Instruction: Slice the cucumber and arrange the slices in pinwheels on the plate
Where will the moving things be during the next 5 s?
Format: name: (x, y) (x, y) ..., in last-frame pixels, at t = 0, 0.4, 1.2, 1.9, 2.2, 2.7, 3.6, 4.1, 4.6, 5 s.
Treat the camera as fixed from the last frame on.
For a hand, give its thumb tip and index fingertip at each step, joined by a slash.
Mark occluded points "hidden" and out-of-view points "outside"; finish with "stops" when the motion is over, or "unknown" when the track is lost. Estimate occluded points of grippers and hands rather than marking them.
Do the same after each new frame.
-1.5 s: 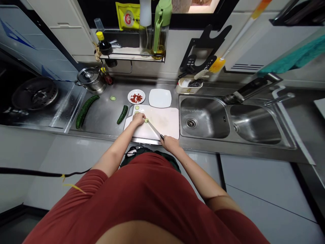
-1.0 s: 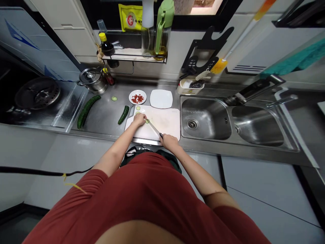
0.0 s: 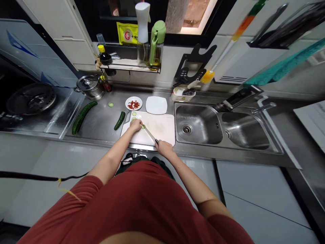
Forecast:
black-handled kitchen knife: (151, 136) (152, 137) (162, 133) (161, 131) (161, 132) (162, 132) (165, 134) (164, 134) (163, 135) (160, 135)
round cucumber slice: (143, 127) (144, 127) (145, 127) (132, 129) (132, 129) (132, 129) (132, 129) (132, 129) hidden hidden
round cucumber slice: (134, 114) (134, 114) (134, 114) (134, 114) (134, 114) (134, 114) (135, 113) (142, 117) (145, 125) (145, 126)
left hand: (141, 127)/(142, 125) (141, 126)/(142, 124) (143, 126)/(143, 125) (132, 129)/(130, 128) (131, 128)/(130, 128) (131, 123)/(131, 121) (134, 115)/(134, 112) (141, 118)/(140, 115) (144, 125)/(147, 124) (145, 124)/(147, 122)
right hand: (156, 144)/(159, 144) (157, 146)/(161, 146) (165, 142)/(167, 145) (163, 140)/(166, 142) (163, 141)/(166, 143) (165, 141)/(168, 144) (167, 143)/(170, 146) (166, 143)/(169, 146) (165, 144)/(168, 147) (163, 145)/(166, 148)

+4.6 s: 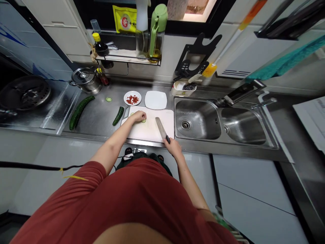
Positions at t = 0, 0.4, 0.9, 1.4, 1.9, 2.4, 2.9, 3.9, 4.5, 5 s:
black-handled kitchen knife: (162, 130) (159, 131) (154, 132) (154, 132) (153, 132) stops
right hand: (164, 139)/(167, 142) (162, 140)/(165, 143) (158, 141)/(161, 143) (158, 141)/(161, 143) (157, 142)/(160, 143) (156, 141)/(159, 142) stops

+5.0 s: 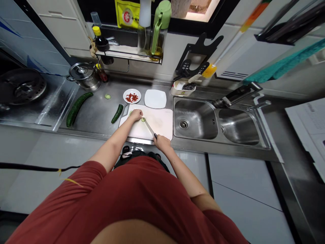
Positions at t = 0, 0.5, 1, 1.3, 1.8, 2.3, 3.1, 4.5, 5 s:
black-handled kitchen knife: (151, 129) (152, 131) (151, 129) (151, 130) (153, 132) (154, 133) (154, 135) (154, 134) (163, 127)
round cucumber slice: (143, 120) (143, 120) (143, 120) (143, 120) (144, 120) (144, 119) (144, 119) (129, 124) (130, 123)
left hand: (142, 118)/(142, 116) (142, 118)/(142, 116) (142, 118)/(142, 116) (142, 118)/(142, 116) (142, 118)/(142, 116) (141, 118)/(142, 116) (143, 120)/(143, 118) (127, 124)/(127, 123) (127, 124)/(127, 123)
right hand: (154, 138)/(157, 139) (156, 140)/(158, 141) (154, 137)/(157, 138) (155, 138)/(157, 139) (156, 141)/(159, 142) (157, 142)/(160, 144) (157, 143)/(160, 145) (157, 143)/(160, 145) (164, 136)/(165, 139)

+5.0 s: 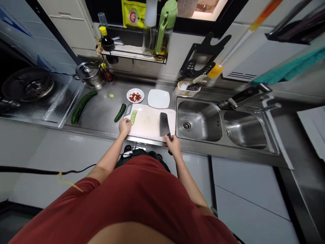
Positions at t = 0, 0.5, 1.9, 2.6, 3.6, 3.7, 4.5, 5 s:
white rounded rectangular plate: (158, 99) (158, 99) (160, 97) (160, 97) (153, 114) (153, 115) (152, 118) (152, 118)
left hand: (129, 123)/(130, 122) (130, 122)/(131, 121) (149, 106)/(149, 107) (149, 104)/(149, 105) (140, 121)/(139, 121) unknown

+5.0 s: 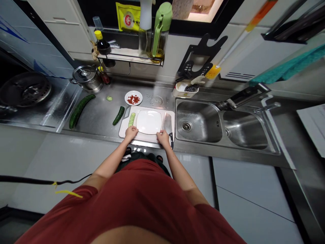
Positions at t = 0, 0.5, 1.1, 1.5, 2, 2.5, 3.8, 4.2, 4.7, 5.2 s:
round cucumber slice: (131, 125) (131, 125) (131, 125) (135, 121) (142, 114) (147, 116) (150, 115) (150, 117) stops
left hand: (137, 130)/(137, 130) (130, 127)/(127, 126) (130, 127)/(128, 126) unknown
right hand: (158, 133)/(159, 132) (160, 131)/(161, 130) (162, 133)/(162, 132) (162, 134)/(162, 132) (157, 120)/(157, 118) (149, 114)/(149, 115) (152, 115)/(151, 117) (152, 117)/(150, 119) (151, 120)/(150, 121) (151, 121)/(149, 120)

